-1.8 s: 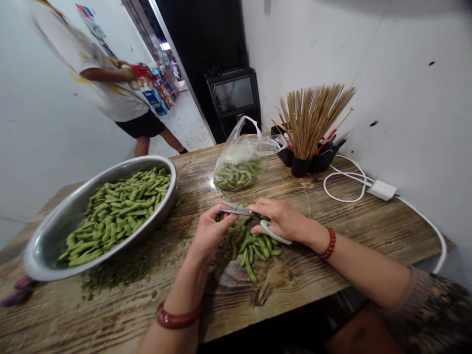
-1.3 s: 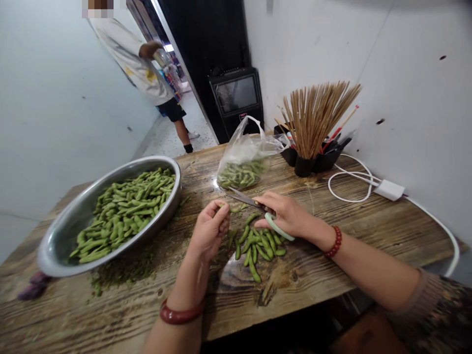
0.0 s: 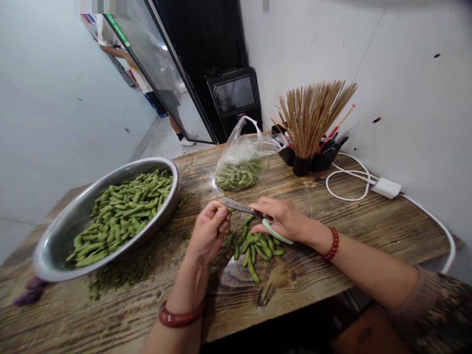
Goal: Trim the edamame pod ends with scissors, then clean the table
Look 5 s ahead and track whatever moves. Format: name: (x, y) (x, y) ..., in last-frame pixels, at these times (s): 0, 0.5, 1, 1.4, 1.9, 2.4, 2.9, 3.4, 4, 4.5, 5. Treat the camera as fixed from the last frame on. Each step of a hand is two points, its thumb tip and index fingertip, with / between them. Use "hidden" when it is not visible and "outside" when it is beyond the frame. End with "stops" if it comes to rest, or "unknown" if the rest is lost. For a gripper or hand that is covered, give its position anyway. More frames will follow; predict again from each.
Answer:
scissors with mint green handle: (260, 216) (267, 204) (263, 208) (264, 208) (260, 214) (262, 216) (261, 211) (259, 214) (260, 214) (261, 212) (264, 205)
small bunch of edamame pods: (222, 209) (218, 211) (219, 211) (220, 212) (221, 215) (225, 216) (219, 215) (219, 212) (220, 209) (215, 218) (115, 195)
left hand: (230, 208)/(225, 212) (228, 205)/(225, 212) (250, 222)/(251, 220) (234, 211)/(231, 205) (236, 211)/(235, 211) (239, 213)/(239, 213) (234, 211)/(234, 209) (225, 208)/(224, 205) (225, 208)/(225, 206) (219, 208)/(219, 207) (129, 183)/(129, 179)
right hand: (253, 234)/(248, 213) (256, 215)/(254, 197) (255, 219)/(252, 201) (254, 222)/(251, 201) (254, 235)/(248, 207) (254, 231)/(249, 211) (255, 227)/(250, 207) (253, 234)/(246, 206) (254, 231)/(247, 207) (254, 225)/(250, 207) (257, 216)/(255, 200)

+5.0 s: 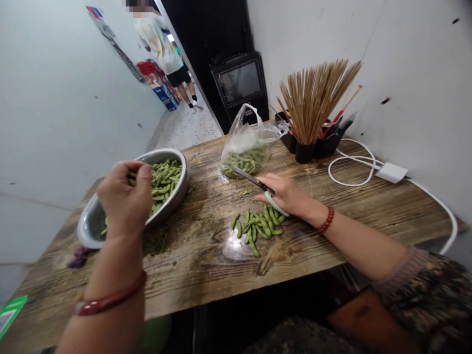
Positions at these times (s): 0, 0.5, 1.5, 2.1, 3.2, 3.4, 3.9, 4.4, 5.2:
scissors with mint green handle: (264, 189) (264, 189) (259, 194) (257, 200) (259, 199) (258, 200) (258, 202) (262, 202) (265, 188)
small bunch of edamame pods: hidden (235, 219) (219, 193) (221, 195) (230, 194) (230, 193) (229, 197) stops
left hand: (143, 168)/(143, 165) (230, 220)/(231, 224) (226, 194)/(226, 191) (228, 195)/(226, 193) (237, 197)/(236, 195) (235, 197)/(236, 197) (237, 198)/(237, 199) (238, 199)/(238, 200) (250, 219)/(247, 221)
right hand: (257, 199)/(255, 184) (256, 199)/(254, 184) (252, 209)/(248, 188) (251, 220)/(243, 192) (253, 214)/(246, 193) (253, 217)/(245, 194) (252, 221)/(245, 196) (253, 216)/(249, 199) (258, 199)/(257, 186)

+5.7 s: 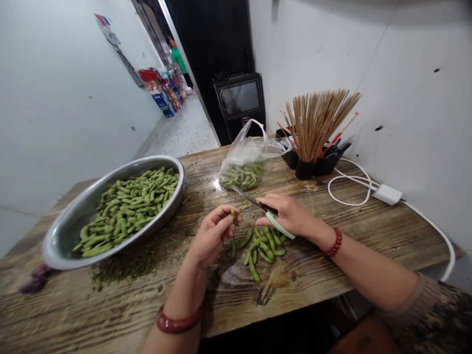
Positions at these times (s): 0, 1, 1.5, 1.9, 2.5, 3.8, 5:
scissors with mint green handle: (265, 208) (263, 221) (267, 209) (262, 216) (264, 216) (267, 206) (263, 220)
small bunch of edamame pods: (234, 215) (230, 216) (230, 210) (223, 210) (230, 212) (225, 213) (225, 219)
left hand: (238, 216)/(239, 213) (240, 216)/(240, 216) (230, 210)/(226, 208) (227, 211)/(222, 207) (231, 211)/(226, 209) (239, 216)/(235, 210) (240, 216)/(240, 216)
right hand: (257, 225)/(255, 208) (256, 240)/(248, 215) (258, 226)/(255, 205) (256, 240)/(249, 210) (256, 231)/(251, 211) (258, 222)/(256, 203) (256, 236)/(251, 216)

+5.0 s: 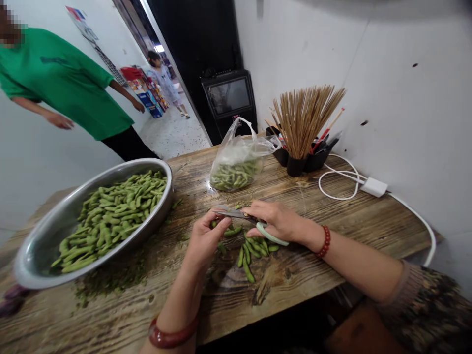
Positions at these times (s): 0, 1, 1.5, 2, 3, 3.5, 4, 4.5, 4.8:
scissors with mint green handle: (254, 220) (254, 218) (258, 212) (268, 190) (256, 211) (254, 212) (255, 212) (254, 220) (255, 220)
small bunch of edamame pods: hidden hidden hidden hidden (212, 220) (221, 226) (209, 224) (215, 226) (215, 225)
left hand: (231, 218)/(231, 218) (221, 214)/(219, 212) (211, 210)/(210, 212) (254, 245)/(260, 241) (229, 214)/(226, 220) (239, 222)/(240, 216) (228, 216)/(229, 215) (233, 221)/(234, 218) (235, 221)/(234, 220)
right hand: (248, 237)/(243, 217) (247, 241)/(241, 211) (249, 229)/(246, 209) (255, 203)/(255, 187) (246, 227)/(243, 212) (246, 223)/(240, 214) (248, 231)/(244, 210) (249, 246)/(242, 218) (248, 243)/(244, 221)

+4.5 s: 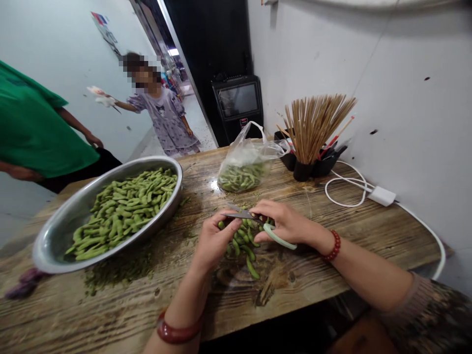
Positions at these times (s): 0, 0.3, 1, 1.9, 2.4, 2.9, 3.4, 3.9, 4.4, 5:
scissors with mint green handle: (261, 220) (262, 220) (260, 219) (264, 216) (267, 205) (266, 206) (265, 210) (263, 214) (260, 217) (260, 222)
small bunch of edamame pods: (223, 224) (223, 223) (220, 217) (223, 213) hidden hidden hidden hidden hidden hidden
small bunch of edamame pods: hidden hidden hidden hidden hidden (221, 223) (226, 215) (218, 218) (219, 219) (223, 221)
left hand: (241, 220)/(241, 218) (242, 220)/(241, 219) (234, 215)/(231, 211) (227, 210)/(226, 213) unknown
right hand: (255, 245)/(249, 217) (255, 242)/(251, 221) (254, 241)/(248, 213) (256, 230)/(253, 213) (259, 217)/(258, 202) (258, 219)/(258, 203) (256, 224)/(253, 206) (256, 228)/(253, 214) (255, 235)/(249, 213) (254, 238)/(248, 218)

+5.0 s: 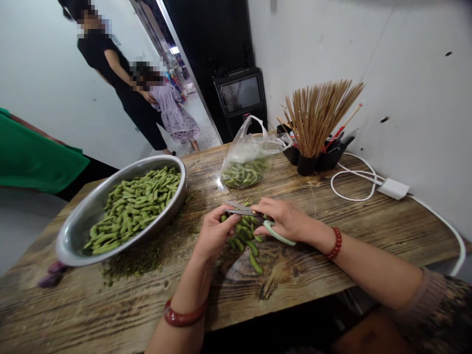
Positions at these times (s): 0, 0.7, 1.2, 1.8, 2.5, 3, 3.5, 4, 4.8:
scissors with mint green handle: (262, 217) (262, 218) (263, 210) (263, 212) (267, 200) (272, 192) (271, 192) (270, 196) (264, 212)
small bunch of edamame pods: (225, 217) (226, 217) (223, 209) (228, 212) (201, 211) hidden hidden hidden hidden
left hand: (241, 215)/(238, 214) (244, 216)/(239, 216) (225, 206)/(220, 207) (231, 208)/(226, 211) (204, 204)/(201, 204) (168, 195)/(162, 186) (248, 216)/(247, 217) (243, 206)/(240, 194) (244, 207)/(245, 205)
right hand: (257, 234)/(250, 214) (259, 231)/(253, 216) (257, 229)/(253, 205) (256, 231)/(252, 210) (260, 214)/(259, 200) (262, 205)/(263, 189) (261, 203)/(261, 187) (259, 208)/(258, 192) (257, 232)/(250, 207)

